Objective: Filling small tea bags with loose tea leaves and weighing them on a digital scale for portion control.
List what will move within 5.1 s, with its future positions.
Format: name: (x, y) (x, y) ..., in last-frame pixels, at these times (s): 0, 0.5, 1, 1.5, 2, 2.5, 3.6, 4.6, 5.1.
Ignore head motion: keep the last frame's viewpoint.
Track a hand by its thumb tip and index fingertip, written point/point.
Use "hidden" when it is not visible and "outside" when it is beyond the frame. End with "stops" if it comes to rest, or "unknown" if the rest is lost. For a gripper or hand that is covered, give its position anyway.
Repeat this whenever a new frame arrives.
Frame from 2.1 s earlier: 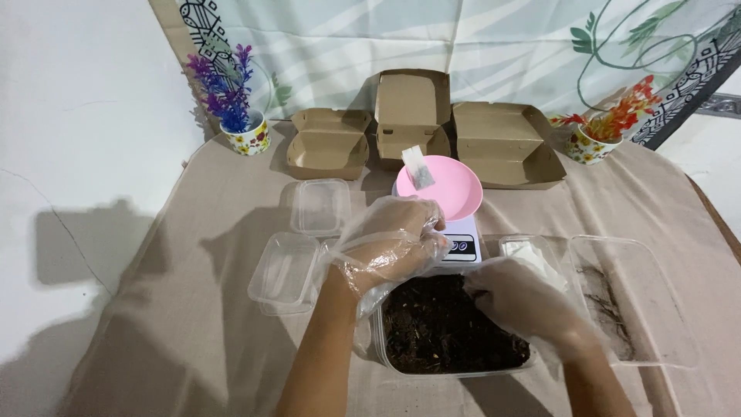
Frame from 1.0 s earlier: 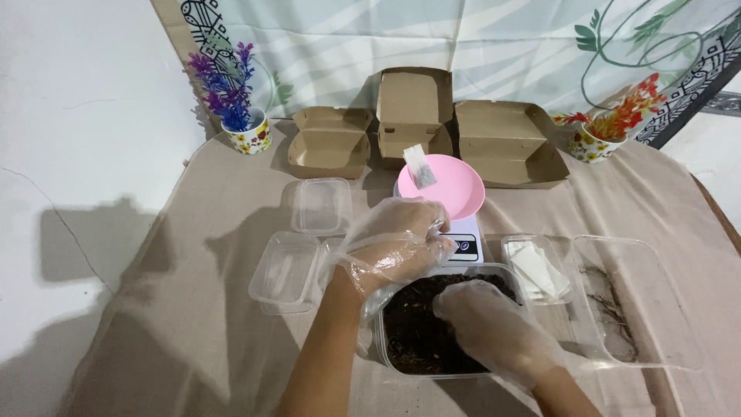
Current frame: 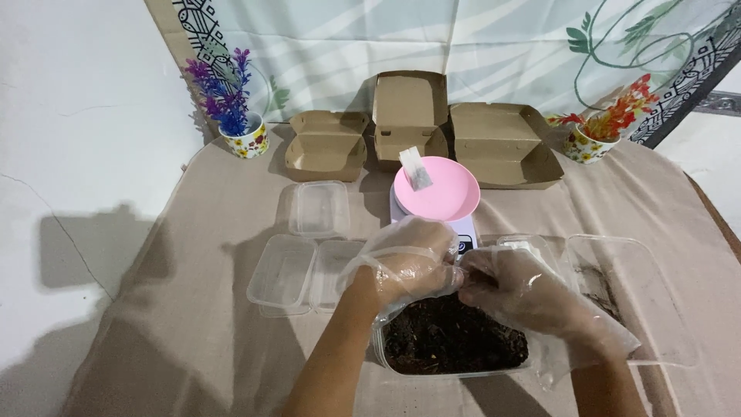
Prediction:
left hand: (452, 270)/(437, 271) (456, 273)/(436, 276) (459, 270)/(443, 271) (438, 271)/(426, 271) (448, 265)/(446, 259) (453, 259)/(445, 254) (454, 252)/(434, 254) (445, 252)/(431, 256) (447, 254)/(441, 250)
right hand: (466, 291)/(463, 290) (462, 295)/(471, 279) (464, 284)/(464, 278) (460, 298)/(458, 302) (470, 309)/(439, 282) (503, 283)/(494, 278) (489, 322)/(483, 316) (487, 329)/(490, 319) (485, 302)/(493, 309)

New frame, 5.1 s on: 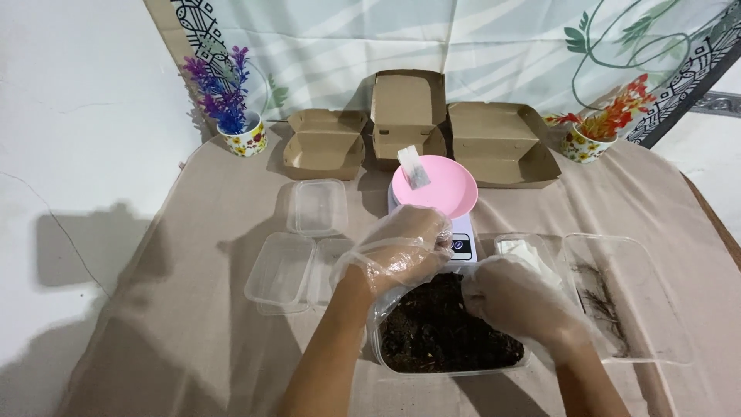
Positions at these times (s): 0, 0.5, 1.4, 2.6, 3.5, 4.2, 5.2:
left hand: (446, 252)/(439, 248) (436, 252)/(430, 254) (436, 251)/(431, 255) (461, 283)/(437, 269) (449, 270)/(425, 269) (455, 277)/(436, 275) (471, 260)/(462, 261)
right hand: (483, 301)/(491, 307) (476, 288)/(475, 292) (465, 314)/(449, 329) (464, 273)/(461, 279) (473, 277)/(465, 263) (471, 278)/(470, 265) (475, 266)/(474, 254)

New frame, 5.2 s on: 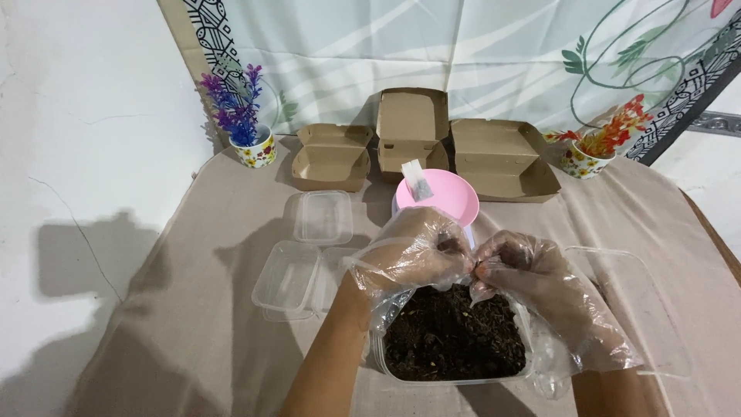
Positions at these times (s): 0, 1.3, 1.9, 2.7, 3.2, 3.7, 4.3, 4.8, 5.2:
left hand: (472, 267)/(464, 269) (480, 255)/(469, 261) (481, 259)/(468, 259) (464, 256)/(468, 263) (455, 251)/(453, 264) (449, 241)/(431, 250) (450, 245)/(434, 255) (452, 242)/(438, 254) (453, 247)/(454, 249)
right hand: (476, 274)/(475, 262) (485, 259)/(481, 266) (470, 265)/(472, 265) (617, 274)/(609, 281) (620, 290)/(613, 296) (447, 336)/(450, 334) (487, 310)/(484, 322) (430, 335)/(403, 296) (444, 317)/(428, 316)

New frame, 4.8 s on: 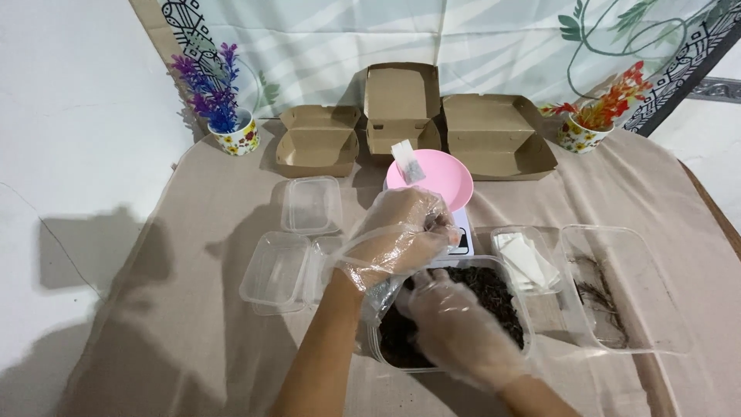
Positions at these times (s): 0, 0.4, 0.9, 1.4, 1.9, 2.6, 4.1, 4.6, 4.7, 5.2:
left hand: (446, 230)/(431, 243) (447, 235)/(449, 236) (440, 228)/(420, 243) (441, 230)/(428, 241) (442, 230)/(422, 243) (444, 230)/(426, 244) (451, 234)/(435, 240) (432, 234)/(444, 245) (432, 234)/(444, 242) (425, 236)/(440, 250)
right hand: (426, 325)/(398, 286) (440, 306)/(424, 306) (484, 275)/(490, 279) (414, 333)/(425, 311) (465, 293)/(448, 298) (477, 304)/(461, 303) (477, 302)/(479, 306) (485, 295)/(491, 306) (486, 293)/(499, 301) (533, 274)/(522, 284)

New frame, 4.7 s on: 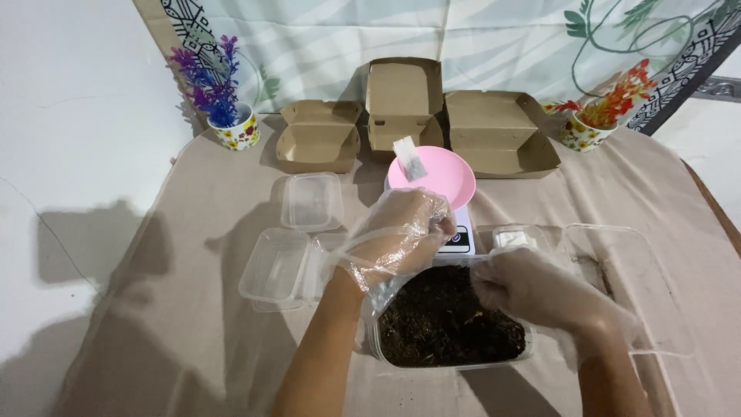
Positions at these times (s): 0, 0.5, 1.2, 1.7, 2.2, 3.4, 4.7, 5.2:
empty white tea bag: hidden hidden hidden hidden hidden (491, 254) (508, 218) (512, 228)
left hand: (435, 233)/(446, 241) (428, 234)/(443, 248) (441, 228)/(430, 245) (457, 237)/(437, 246) (450, 238)/(435, 249) (450, 204)/(455, 211) (476, 218)/(482, 226) (452, 228)/(469, 211)
right hand: (488, 292)/(501, 300) (536, 273)/(524, 283) (561, 264)/(553, 270) (518, 268)/(523, 261) (557, 254)/(540, 265) (518, 292)/(505, 255) (535, 232)/(541, 230) (541, 224)/(544, 220)

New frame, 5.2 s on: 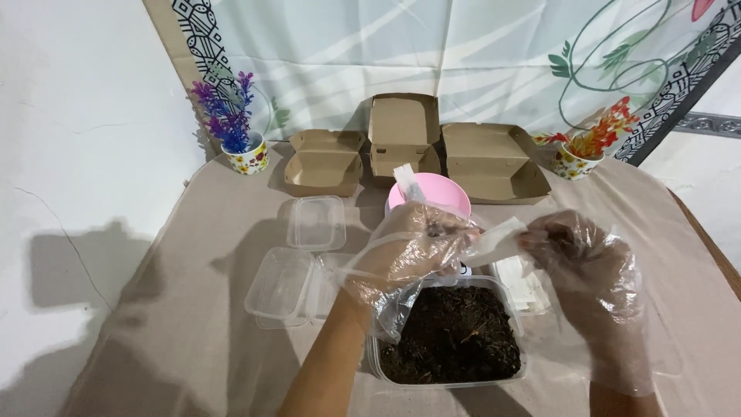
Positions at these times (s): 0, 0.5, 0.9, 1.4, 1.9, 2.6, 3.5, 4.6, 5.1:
empty white tea bag: (496, 242) (495, 244) (498, 261) (488, 254) (492, 263) (495, 267) (499, 259) (500, 251) (505, 257)
left hand: (441, 240)/(456, 225) (463, 235)/(466, 245) (482, 256)/(488, 244) (479, 254)/(484, 231) (475, 257)/(488, 247) (473, 259)/(486, 256) (473, 264)/(486, 230) (494, 253)/(490, 230) (470, 255)/(476, 212)
right hand: (524, 240)/(526, 236) (527, 239)/(533, 231) (519, 240)/(531, 240) (527, 243)/(517, 239) (519, 266)/(507, 259) (515, 277)/(511, 262) (510, 262)/(508, 260) (510, 265)/(512, 254) (512, 265)/(517, 260)

